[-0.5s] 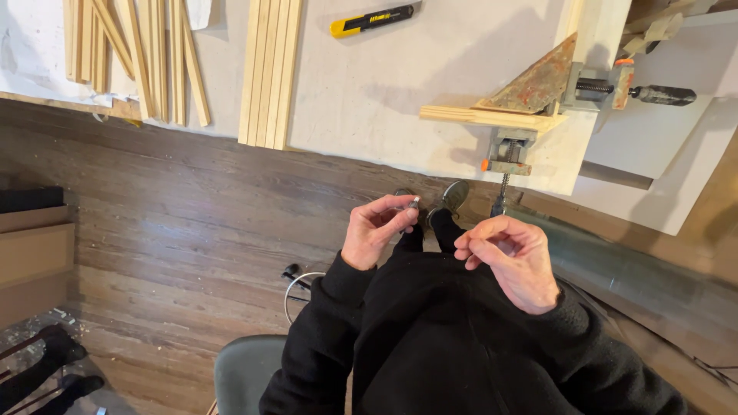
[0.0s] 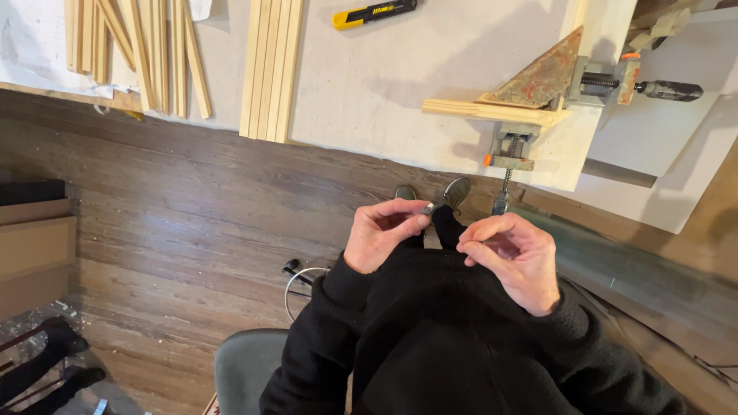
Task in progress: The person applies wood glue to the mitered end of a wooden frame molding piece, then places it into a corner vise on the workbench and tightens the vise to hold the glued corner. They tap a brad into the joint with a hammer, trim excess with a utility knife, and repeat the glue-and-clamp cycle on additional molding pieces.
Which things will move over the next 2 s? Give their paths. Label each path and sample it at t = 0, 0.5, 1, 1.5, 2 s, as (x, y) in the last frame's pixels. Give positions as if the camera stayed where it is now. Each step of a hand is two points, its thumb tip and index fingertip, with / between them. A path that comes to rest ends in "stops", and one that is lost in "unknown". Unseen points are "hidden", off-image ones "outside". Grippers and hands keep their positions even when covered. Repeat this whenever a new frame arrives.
small glue tube: (422, 212) (437, 236) (445, 247) stops
left hand: (422, 220)/(428, 206) (439, 242)/(447, 223) (448, 256)/(456, 224) (454, 260)/(461, 225) (459, 259)/(463, 222)
right hand: (478, 240)/(477, 245) (473, 253)/(476, 227) (464, 261)/(461, 241) (470, 264)/(468, 248) (472, 261)/(474, 243)

